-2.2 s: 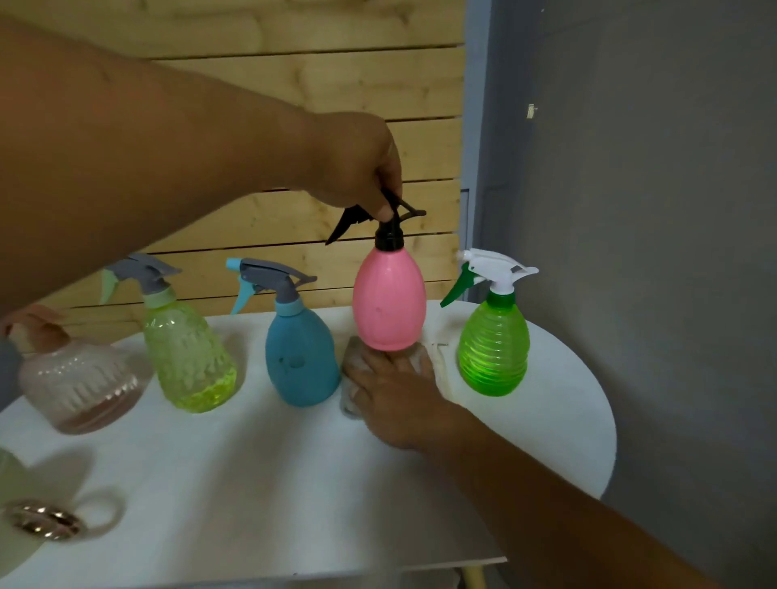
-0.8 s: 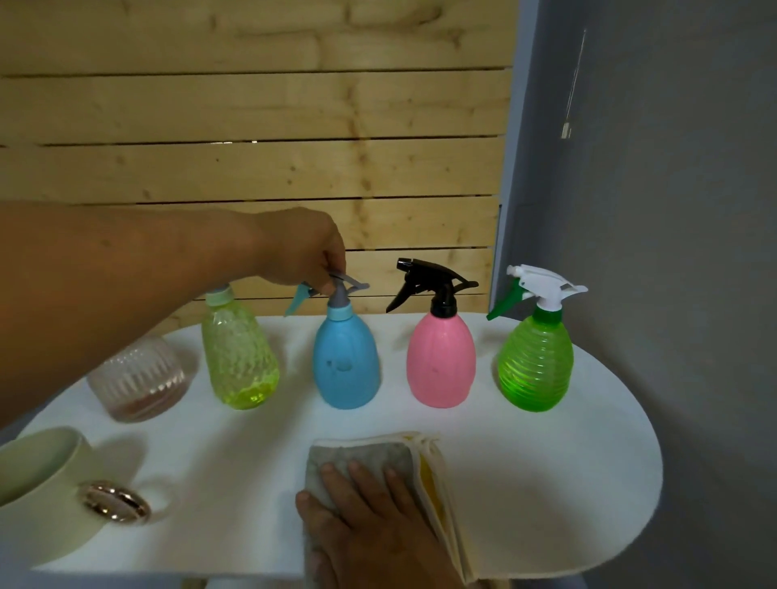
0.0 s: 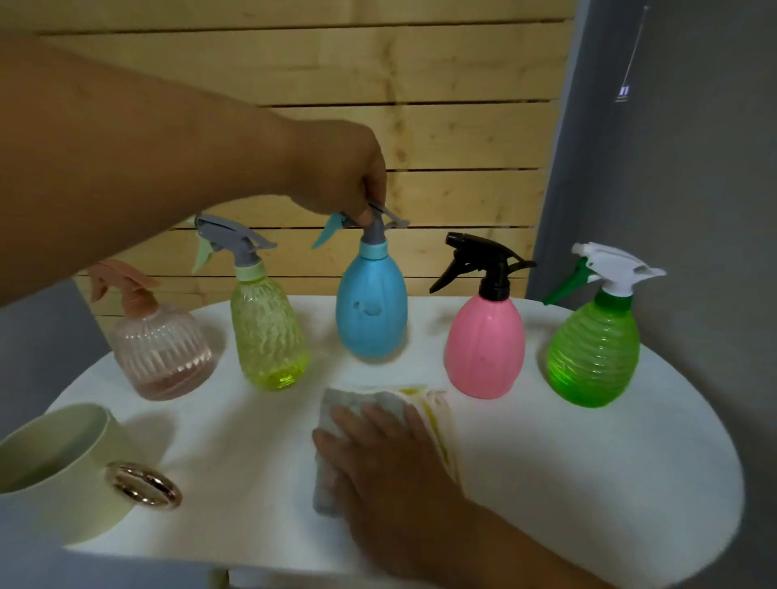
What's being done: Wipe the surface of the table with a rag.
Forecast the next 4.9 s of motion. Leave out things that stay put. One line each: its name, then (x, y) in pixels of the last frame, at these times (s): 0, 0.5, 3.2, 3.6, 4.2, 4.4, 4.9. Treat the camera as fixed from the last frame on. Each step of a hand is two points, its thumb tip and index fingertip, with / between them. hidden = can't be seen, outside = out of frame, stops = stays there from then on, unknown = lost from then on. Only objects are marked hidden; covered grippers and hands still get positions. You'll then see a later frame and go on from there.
blue spray bottle: (371, 302) (392, 336) stops
clear yellow-green spray bottle: (267, 329) (267, 329) (296, 330) stops
grey and yellow rag: (384, 447) (392, 512) hidden hidden (258, 444) (257, 438) (241, 434)
left hand: (369, 217)/(370, 208) (385, 255)/(388, 249) (283, 262)/(292, 254) unknown
right hand: (332, 487)/(317, 449) (314, 577)/(307, 543) unknown

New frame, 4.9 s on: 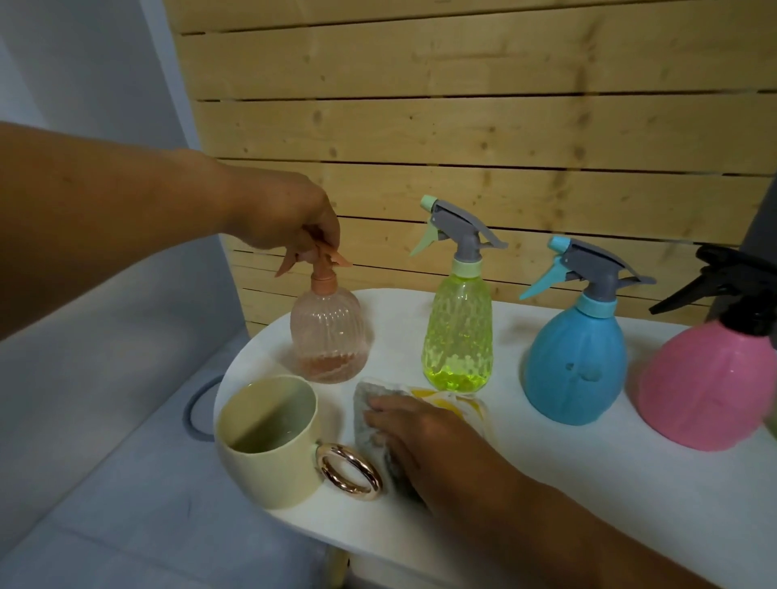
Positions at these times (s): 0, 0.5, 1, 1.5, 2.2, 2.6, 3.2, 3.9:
ribbed peach spray bottle: (329, 330) (321, 263) (327, 241) (347, 279) (365, 331) stops
cream mug with gold ring handle: (273, 442) (273, 442) (273, 442) (273, 442) (273, 442) (273, 442) (273, 442) (243, 332)
grey and yellow rag: (413, 432) (394, 403) (331, 355) (366, 395) (388, 424) (391, 426) (399, 443) (330, 445)
left hand: (314, 252)/(326, 258) (303, 176)/(318, 178) (309, 144)/(325, 144) (336, 192)/(346, 194) (353, 257)/(360, 259) (356, 262)/(363, 259) (285, 420)/(341, 315) (256, 336)/(292, 268)
right hand: (389, 425)/(373, 420) (399, 397)/(374, 393) (287, 366)/(288, 354) (352, 406)/(341, 372) (353, 445)/(344, 404) (353, 447)/(347, 409) (363, 470)/(350, 436) (280, 442)/(284, 435)

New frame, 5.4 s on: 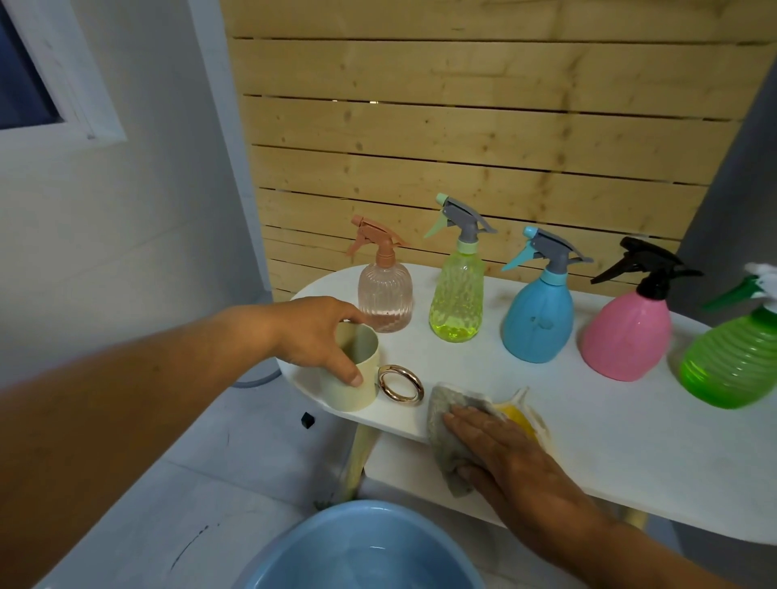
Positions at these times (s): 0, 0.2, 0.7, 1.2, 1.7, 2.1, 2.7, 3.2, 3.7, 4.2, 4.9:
grey and yellow rag: (480, 432) (479, 433) (483, 433) (435, 441) (512, 462) (545, 475) (570, 482) (598, 449) (598, 457) (595, 457) (574, 451)
left hand: (363, 377)/(370, 319) (364, 378)/(371, 319) (390, 335)/(376, 265) (361, 387)/(385, 321) (362, 390)/(387, 325) (359, 395)/(387, 325) (561, 448)/(562, 401) (570, 398)/(579, 372) (591, 525)/(605, 420) (567, 505)/(624, 475) (555, 396)/(530, 359)
right hand: (459, 462)/(446, 411) (458, 463)/(443, 408) (453, 479)/(444, 437) (384, 456)/(389, 431) (498, 480)/(497, 469) (536, 489)/(525, 471) (597, 481)/(573, 445) (625, 403)/(646, 397) (632, 417)/(646, 427) (611, 412)/(636, 428) (610, 407)/(645, 412)

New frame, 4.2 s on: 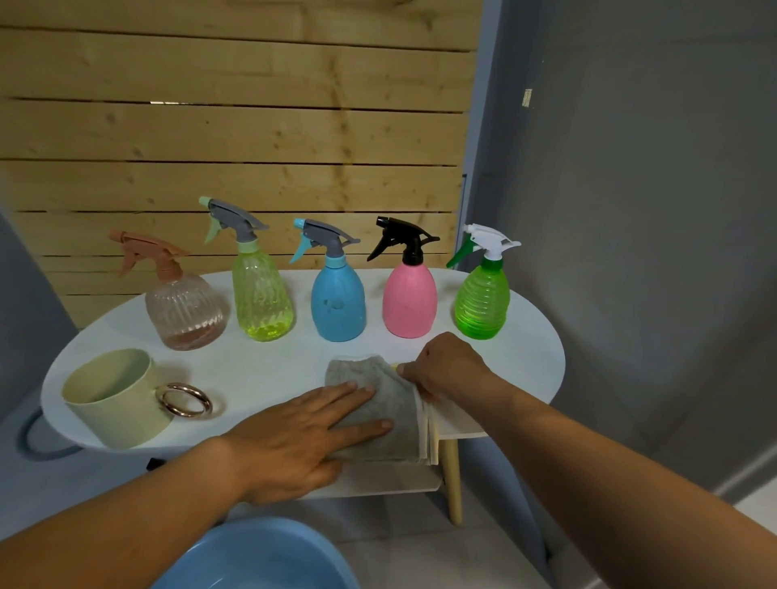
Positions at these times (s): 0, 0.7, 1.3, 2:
grey and yellow rag: (381, 409) (376, 409) (379, 379) (371, 388)
left hand: (350, 459)/(390, 417) (352, 366)/(333, 339) (358, 376)/(362, 350) (354, 411)/(371, 371)
right hand: (397, 367)/(421, 374) (398, 363)/(425, 359) (393, 348)/(395, 345) (396, 411)/(392, 410)

